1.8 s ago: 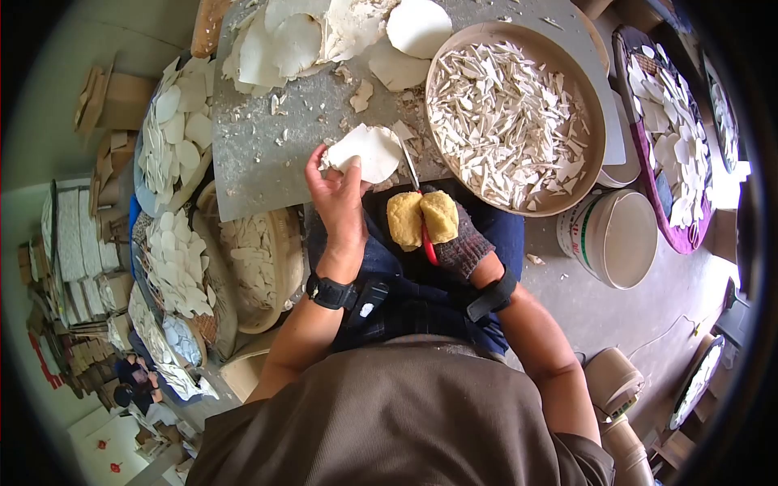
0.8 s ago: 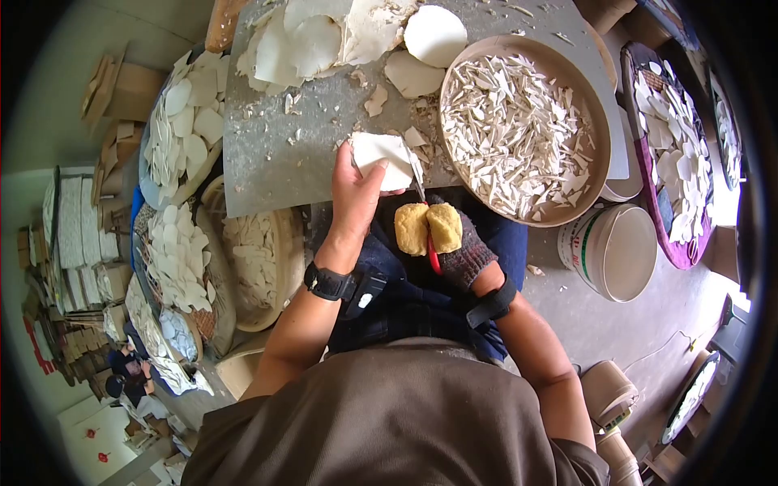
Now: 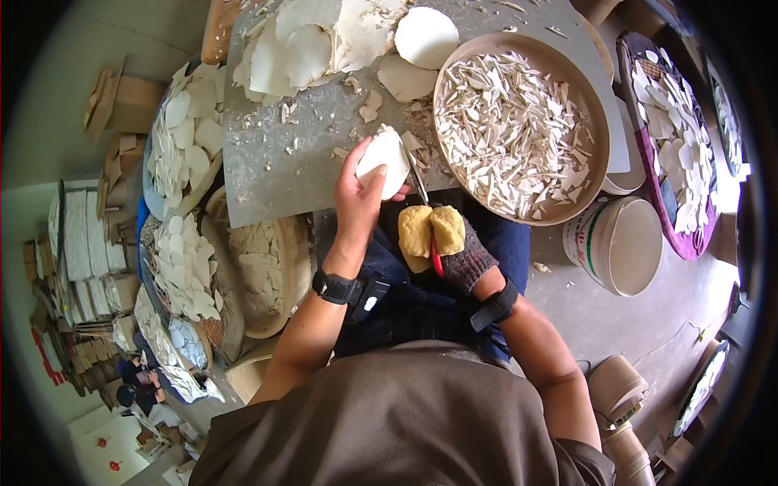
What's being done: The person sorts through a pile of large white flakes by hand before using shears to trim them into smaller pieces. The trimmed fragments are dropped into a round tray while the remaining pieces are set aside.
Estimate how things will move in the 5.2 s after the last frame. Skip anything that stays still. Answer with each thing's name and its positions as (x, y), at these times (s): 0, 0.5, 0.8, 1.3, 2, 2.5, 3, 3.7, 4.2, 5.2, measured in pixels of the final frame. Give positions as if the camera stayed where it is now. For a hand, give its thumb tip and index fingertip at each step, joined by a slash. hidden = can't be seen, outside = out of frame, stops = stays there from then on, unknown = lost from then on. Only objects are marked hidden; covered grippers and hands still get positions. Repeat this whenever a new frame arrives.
shears with padded red handles: (429, 217) (436, 221) (435, 213) (422, 231) (439, 224) (441, 232) (461, 240) (462, 225) (437, 223) (427, 223)
small white flake: (384, 163) (385, 175) (381, 180) (360, 172) (257, 211) hidden hidden hidden hidden hidden
oval white flake: (427, 38) (427, 38) (427, 38) (427, 38) (427, 38) (427, 38) (425, 37) (384, 146) (366, 156) (365, 159)
left hand: (387, 168)/(376, 140) (382, 177)/(383, 151) (375, 179)/(368, 151) (354, 169)/(346, 148) (249, 228)/(251, 214) (367, 100)/(362, 84) (414, 49)/(416, 58) (347, 172)/(328, 146) (355, 171)/(319, 152) (373, 174)/(325, 133)
right hand: (416, 237)/(412, 225) (421, 236)/(417, 230) (418, 236)/(415, 217) (412, 258)/(413, 246) (431, 242)/(423, 228) (430, 250)/(428, 230) (449, 257)/(452, 240) (446, 243)/(441, 232) (418, 247)/(416, 230) (409, 259)/(405, 237)

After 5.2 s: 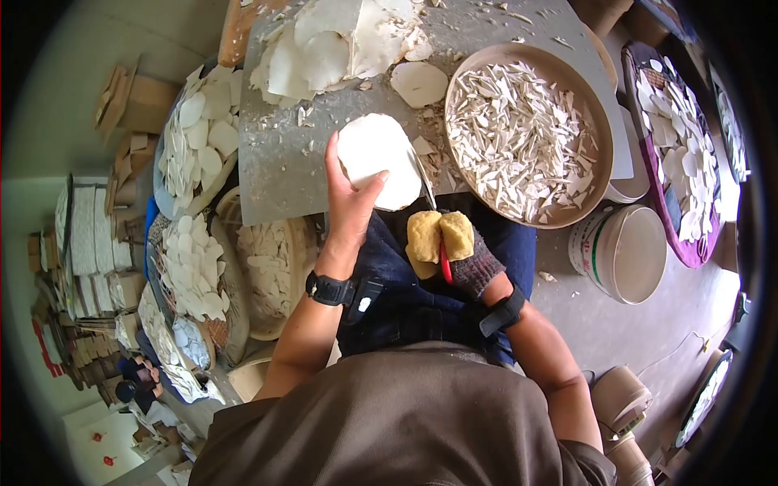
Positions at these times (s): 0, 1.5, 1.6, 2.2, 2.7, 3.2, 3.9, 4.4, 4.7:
oval white flake: (379, 162) (389, 198) (387, 198) (382, 186) (380, 189) (376, 203) (375, 181) (382, 185) (379, 186)
left hand: (387, 174)/(342, 134) (386, 210)/(374, 158) (384, 211)/(373, 154) (371, 196)/(352, 167) (370, 201)/(363, 166) (363, 208)/(369, 170) (374, 186)/(344, 152) (380, 186)/(356, 147) (380, 191)/(358, 150)
right hand: (420, 258)/(416, 237) (425, 253)/(424, 238) (426, 252)/(425, 237) (431, 253)/(428, 238) (432, 246)/(427, 240) (427, 260)/(423, 247) (417, 256)/(412, 249) (420, 251)/(416, 244) (419, 267)/(413, 247)

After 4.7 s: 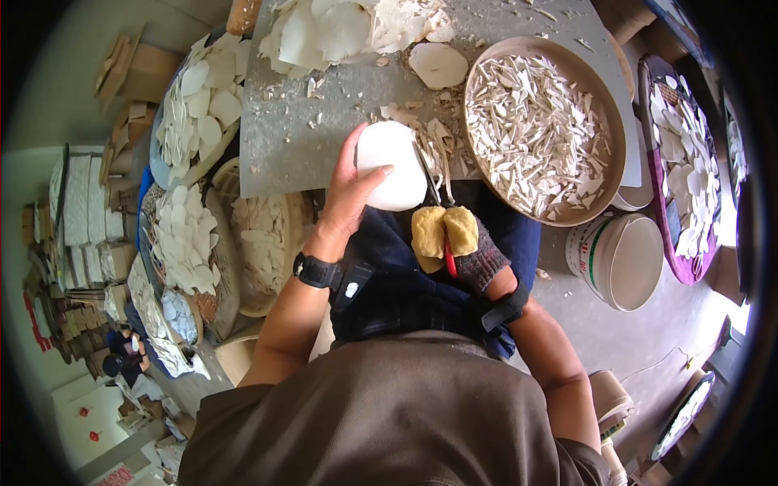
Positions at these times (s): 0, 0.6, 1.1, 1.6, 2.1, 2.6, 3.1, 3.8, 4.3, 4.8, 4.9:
shears with padded red handles: (444, 219) (446, 219) (446, 213) (444, 214) (444, 221) (448, 237) (453, 269) (471, 245) (448, 207) (461, 203) (460, 204)
oval white flake: (391, 165) (388, 180) (378, 169) (379, 171) (375, 173) (352, 190) hidden hidden hidden hidden hidden
round white flake: (438, 66) (438, 66) (438, 66) (438, 66) (438, 66) (438, 66) (438, 66) (402, 66) (390, 145) (414, 148) (413, 148)
left hand: (393, 170)/(371, 126) (389, 184)/(382, 133) (369, 171)/(356, 143) (371, 170)/(365, 146) (366, 171)/(365, 145) (348, 185)/(361, 141) (335, 66)/(341, 55) (391, 76)/(395, 75) (399, 171)/(351, 132) (415, 164)/(389, 122) (412, 162)/(389, 121)
right hand: (426, 253)/(422, 232) (426, 244)/(425, 231) (431, 231)/(429, 220) (431, 228)/(425, 223) (427, 249)/(425, 232) (436, 260)/(435, 249) (461, 277)/(440, 273) (458, 247)/(453, 235) (425, 237)/(419, 217) (447, 217)/(441, 210) (442, 223)/(441, 210)

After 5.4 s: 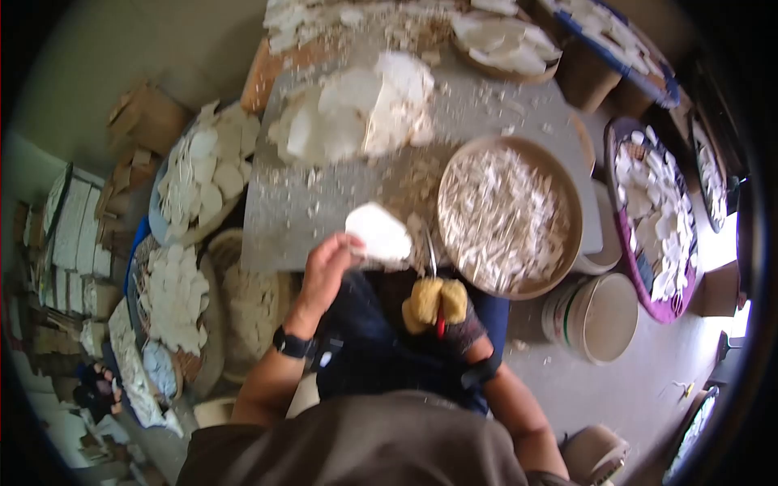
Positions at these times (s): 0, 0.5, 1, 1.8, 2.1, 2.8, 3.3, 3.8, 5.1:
shears with padded red handles: (436, 290) (421, 289) stops
round white flake: (378, 232) (379, 236) (370, 236) (373, 241) (375, 244) (384, 262) (382, 250) (381, 255) (376, 249)
left hand: (349, 252)/(360, 247) (372, 250)/(350, 223) (367, 241)/(346, 216) (369, 245)/(359, 221) (372, 245)/(368, 219) (379, 257)/(381, 225) (374, 246)/(364, 224) (378, 252)/(375, 227) (376, 250)/(361, 224)
right hand: (429, 298)/(420, 300) (397, 314)/(393, 297) (405, 323)/(406, 308) (404, 309)/(400, 299) (405, 308)/(403, 301) stops

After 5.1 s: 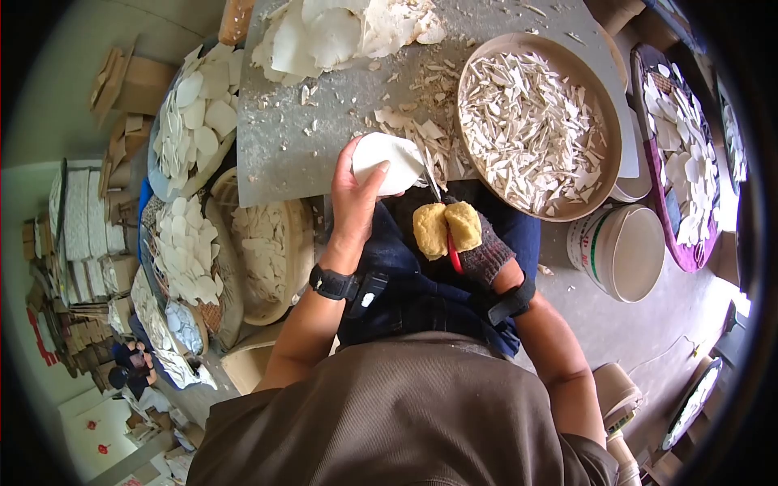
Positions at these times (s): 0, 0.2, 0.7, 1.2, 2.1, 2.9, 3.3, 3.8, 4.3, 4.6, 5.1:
shears with padded red handles: (444, 216) (444, 219) (444, 219) (445, 212) (439, 221) (447, 208) (446, 220) (449, 237) (458, 238) stops
round white flake: (388, 164) (385, 163) (388, 167) (373, 159) (356, 179) (298, 165) (169, 242) (389, 153) hidden hidden hidden
stack of large white flakes: (327, 35) (327, 35) (327, 35) (327, 35) (327, 35) (327, 35) (327, 35) (327, 35) (327, 35) (327, 35) outside
left hand: (387, 165)/(367, 136) (385, 163)/(370, 134) (389, 167)/(381, 136) (365, 162)/(352, 135) (348, 178)/(353, 149) (282, 175)/(289, 154) (170, 252)/(172, 243) (393, 127)/(418, 104) (391, 41)/outside (354, 56)/(340, 0) (354, 22)/outside
right hand: (432, 230)/(427, 224) (431, 247)/(430, 234) (432, 244)/(428, 231) (432, 235)/(426, 224) (433, 250)/(427, 231) (448, 229)/(432, 216) (435, 242)/(430, 234) (441, 248)/(438, 248) (451, 246)/(442, 248) (448, 251)/(443, 245) (448, 251)/(447, 250)

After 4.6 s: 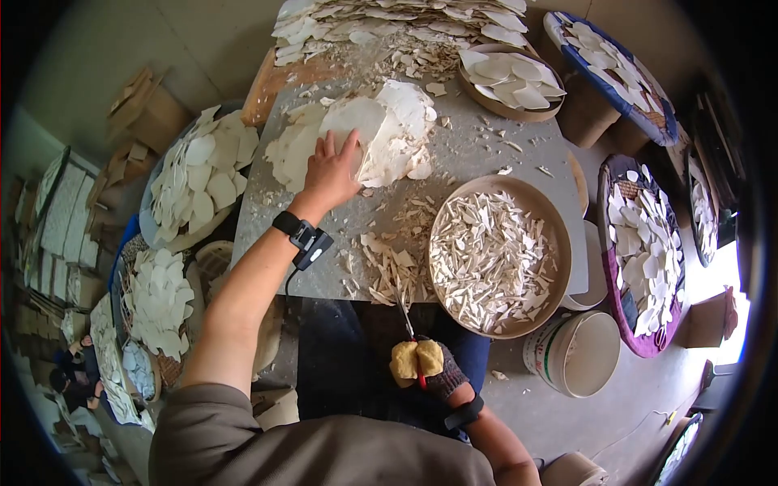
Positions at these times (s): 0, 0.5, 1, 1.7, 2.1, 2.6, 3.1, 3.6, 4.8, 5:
shears with padded red handles: (416, 349) (414, 349) (414, 348) (414, 347) (414, 349) (423, 342) (443, 336) (445, 324) (447, 338) (451, 354)
large brown-edged white flake: (400, 135) (400, 135) (353, 77) (328, 168) (340, 203) (329, 230) (383, 287) (384, 254) (395, 250) (399, 243)
stack of large white flakes: (346, 131) (348, 124) (326, 125) (349, 202) (358, 221) stops
left hand: (354, 184)/(354, 131) (361, 156)/(377, 128) (319, 71)/(313, 58) (301, 208)/(289, 191) (315, 222)/(293, 193) (303, 255)/(304, 241) (354, 302)/(356, 270) (366, 301)/(370, 271) (423, 280)/(422, 263) (412, 280)/(421, 259)
right hand: (406, 358)/(402, 353) (406, 358)/(405, 357) (407, 355)/(405, 358) (409, 352)/(401, 352) (401, 364)/(402, 351) (423, 341)/(414, 337) (434, 344)/(425, 326) (432, 335)/(425, 314) (430, 353)/(428, 338) (458, 351)/(440, 342)

